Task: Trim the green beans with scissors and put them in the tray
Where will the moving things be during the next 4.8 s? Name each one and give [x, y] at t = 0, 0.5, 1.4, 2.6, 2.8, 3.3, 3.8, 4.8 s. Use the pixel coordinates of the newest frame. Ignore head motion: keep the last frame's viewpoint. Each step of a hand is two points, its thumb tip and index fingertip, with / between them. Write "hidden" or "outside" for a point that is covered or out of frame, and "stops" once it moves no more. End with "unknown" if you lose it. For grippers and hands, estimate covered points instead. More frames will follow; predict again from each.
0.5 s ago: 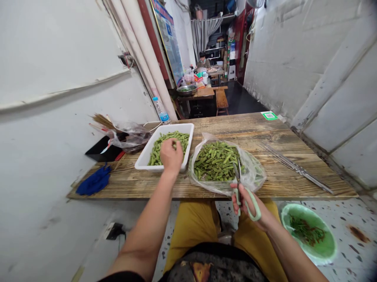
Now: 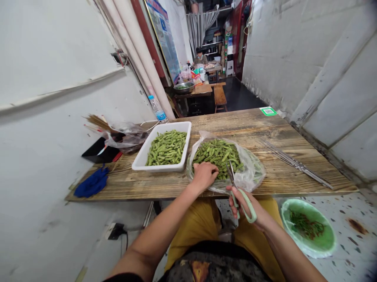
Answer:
scissors with pale green handles: [237, 193] [235, 193] [236, 193] [246, 189] [247, 188] [239, 182] [234, 184] [237, 187]
green bean pod: hidden hidden hidden hidden [226, 152] [222, 159] [222, 171] [223, 168]
left hand: [219, 173]/[220, 174] [219, 174]/[221, 176] [220, 166]/[217, 167] [228, 159]/[226, 158] [230, 154]/[230, 154] [221, 157]/[223, 161] [223, 169]/[217, 175] [226, 162]/[222, 165]
right hand: [232, 188]/[228, 198] [227, 195]/[225, 195] [230, 194]/[225, 191] [244, 184]/[236, 187] [243, 184]/[239, 191] [231, 182]/[230, 184] [226, 190]/[225, 186] [228, 186]/[231, 194]

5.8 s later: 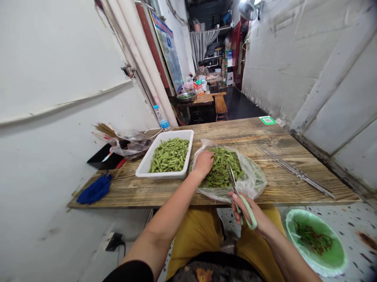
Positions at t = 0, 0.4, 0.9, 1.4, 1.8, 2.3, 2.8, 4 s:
green bean pod: hidden [222, 166] [223, 172] [223, 170] [225, 179] [226, 183] [227, 183] hidden
right hand: [233, 195]/[234, 205] [229, 190]/[227, 193] [228, 193]/[228, 197] [231, 196]/[228, 192] [228, 198]/[226, 197] [231, 195]/[231, 209] [230, 198]/[235, 205] [230, 196]/[229, 198]

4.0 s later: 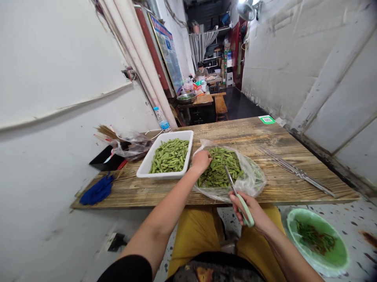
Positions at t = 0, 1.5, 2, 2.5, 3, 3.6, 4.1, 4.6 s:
left hand: [212, 159]/[213, 158] [227, 172]/[223, 172] [231, 168]/[223, 169] [219, 163]/[214, 166] [214, 156]/[214, 157] [225, 166]/[223, 165] [228, 169]/[225, 170] [220, 162]/[221, 164]
right hand: [230, 195]/[229, 197] [228, 194]/[227, 193] [230, 191]/[228, 195] [229, 190]/[229, 197] [230, 191]/[229, 199] [229, 187]/[229, 197] [229, 184]/[226, 191] [229, 189]/[226, 193]

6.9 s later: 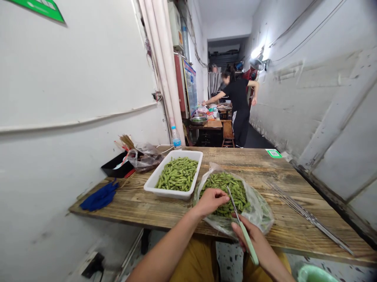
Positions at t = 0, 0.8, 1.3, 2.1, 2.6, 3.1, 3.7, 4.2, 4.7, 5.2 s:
scissors with pale green handles: [240, 222] [241, 221] [242, 222] [243, 224] [242, 222] [239, 222] [246, 233] [245, 229] [243, 222] [248, 225]
left hand: [230, 198]/[230, 201] [229, 196]/[228, 195] [231, 201]/[230, 203] [237, 202]/[232, 201] [230, 197]/[227, 196] [230, 200]/[227, 200] [198, 165]/[199, 163] [219, 177]/[222, 175] [222, 189]/[229, 187] [221, 192]/[223, 187]
right hand: [231, 225]/[228, 216] [234, 221]/[231, 217] [235, 225]/[233, 220] [235, 223]/[231, 221] [236, 222]/[230, 216] [232, 225]/[229, 218] [244, 227]/[236, 227] [240, 227]/[235, 230] [239, 216]/[234, 222] [244, 220]/[238, 222]

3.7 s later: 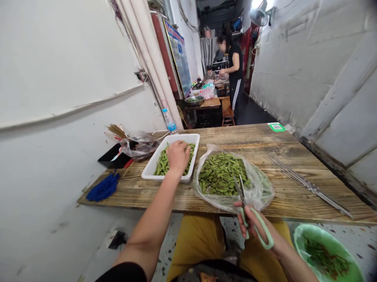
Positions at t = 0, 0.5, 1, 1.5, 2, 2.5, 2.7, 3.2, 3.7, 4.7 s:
scissors with pale green handles: [247, 210] [245, 207] [243, 200] [248, 203] [240, 199] [238, 201] [237, 200] [241, 202] [240, 201] [243, 200]
green bean pod: hidden hidden hidden hidden [223, 174] [224, 181] [223, 181] [223, 183] [227, 180] hidden
left hand: [193, 149]/[194, 146] [218, 158]/[221, 156] [221, 170]/[228, 167] [220, 172]/[223, 167] [224, 173]/[225, 175] [227, 180]/[223, 188] [226, 180]/[224, 185] [226, 179]/[219, 177] [230, 185]/[227, 179] [225, 169]/[227, 171]
right hand: [244, 206]/[236, 205] [240, 206]/[236, 208] [239, 195]/[235, 200] [244, 199]/[238, 200] [233, 201]/[230, 198] [230, 203]/[229, 204] [228, 204]/[229, 206] [236, 199]/[232, 205] [232, 200]/[233, 209] [236, 201]/[233, 200]

